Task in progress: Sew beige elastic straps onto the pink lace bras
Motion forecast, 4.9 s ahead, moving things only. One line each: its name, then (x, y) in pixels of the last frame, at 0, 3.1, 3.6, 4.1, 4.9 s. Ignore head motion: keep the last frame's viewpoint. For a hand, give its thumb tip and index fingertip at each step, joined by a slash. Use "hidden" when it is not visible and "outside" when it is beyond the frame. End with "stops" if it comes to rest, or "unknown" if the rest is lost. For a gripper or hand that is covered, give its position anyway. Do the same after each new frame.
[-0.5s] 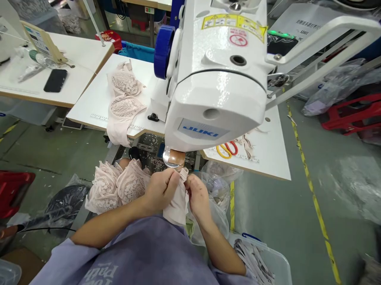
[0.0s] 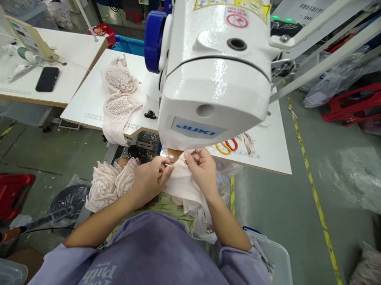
pink lace bra with beige strap: (183, 180) (179, 178) (179, 187) (176, 192) (158, 191)
left hand: (172, 166)/(170, 167) (168, 159)/(171, 158) (172, 194)/(173, 178) (165, 190)/(165, 192) (136, 162)/(128, 158)
right hand: (186, 153)/(188, 155) (190, 146)/(185, 141) (181, 193)/(181, 192) unknown

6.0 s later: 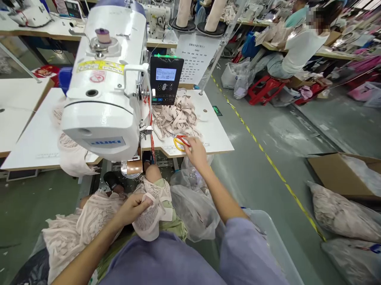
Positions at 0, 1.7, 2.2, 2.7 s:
pink lace bra with beige strap: (152, 207) hidden hidden (130, 235)
scissors with red and yellow handles: (181, 142) hidden hidden (165, 153)

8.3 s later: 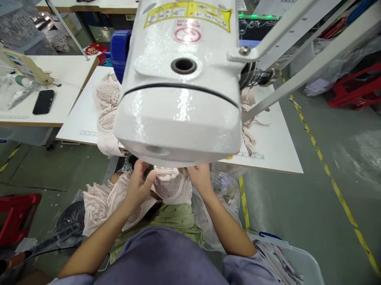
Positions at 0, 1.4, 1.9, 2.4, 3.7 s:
pink lace bra with beige strap: (170, 185) (163, 192) (156, 203) (160, 203) (158, 194)
left hand: (153, 171)/(153, 159) (151, 170)/(155, 178) (45, 142)/(47, 160) (141, 189)/(135, 194) unknown
right hand: (184, 156)/(183, 152) (183, 194)/(180, 197) (181, 207)/(178, 208) (169, 197)/(167, 196) (165, 207)/(165, 198)

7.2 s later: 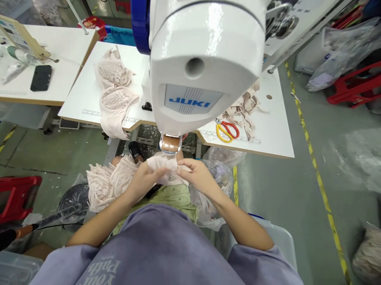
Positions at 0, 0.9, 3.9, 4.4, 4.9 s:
pink lace bra with beige strap: (164, 167) (159, 150) (156, 149) (157, 151) (174, 171)
left hand: (166, 165)/(166, 166) (162, 165)/(170, 152) (169, 159)/(170, 141) (170, 160)/(162, 136) (179, 201)/(185, 177)
right hand: (177, 170)/(175, 168) (179, 145)/(185, 152) (188, 125)/(187, 121) (187, 141)/(184, 139) (184, 165)/(179, 166)

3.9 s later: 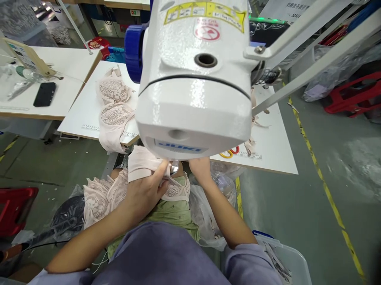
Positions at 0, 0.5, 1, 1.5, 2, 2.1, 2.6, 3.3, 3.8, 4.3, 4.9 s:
pink lace bra with beige strap: (154, 169) (155, 171) (172, 193) (158, 193) (159, 193) (159, 193) (168, 193) (160, 196) (157, 197) (153, 197) (157, 195)
scissors with red and yellow handles: (229, 151) (229, 151) (229, 151) (229, 151) (229, 151) (229, 151) (222, 145) (172, 209) (177, 215) (164, 206) (205, 184)
left hand: (167, 179)/(168, 160) (168, 182)/(159, 158) (176, 230)/(182, 205) (161, 185)/(158, 198) (160, 187)/(160, 197) (161, 185)/(159, 195) (159, 182)/(157, 190) (155, 184)/(157, 194) (149, 183)/(149, 190) (149, 183)/(149, 192) (147, 181)/(144, 190)
right hand: (186, 145)/(185, 140) (186, 161)/(183, 157) (183, 187)/(177, 187) (165, 187)/(161, 181) (163, 189)/(161, 183) (163, 190)/(160, 187) (227, 144)/(228, 137) (177, 206)/(177, 195) (184, 216)/(181, 201) (169, 207)/(169, 194) (206, 182)/(208, 175)

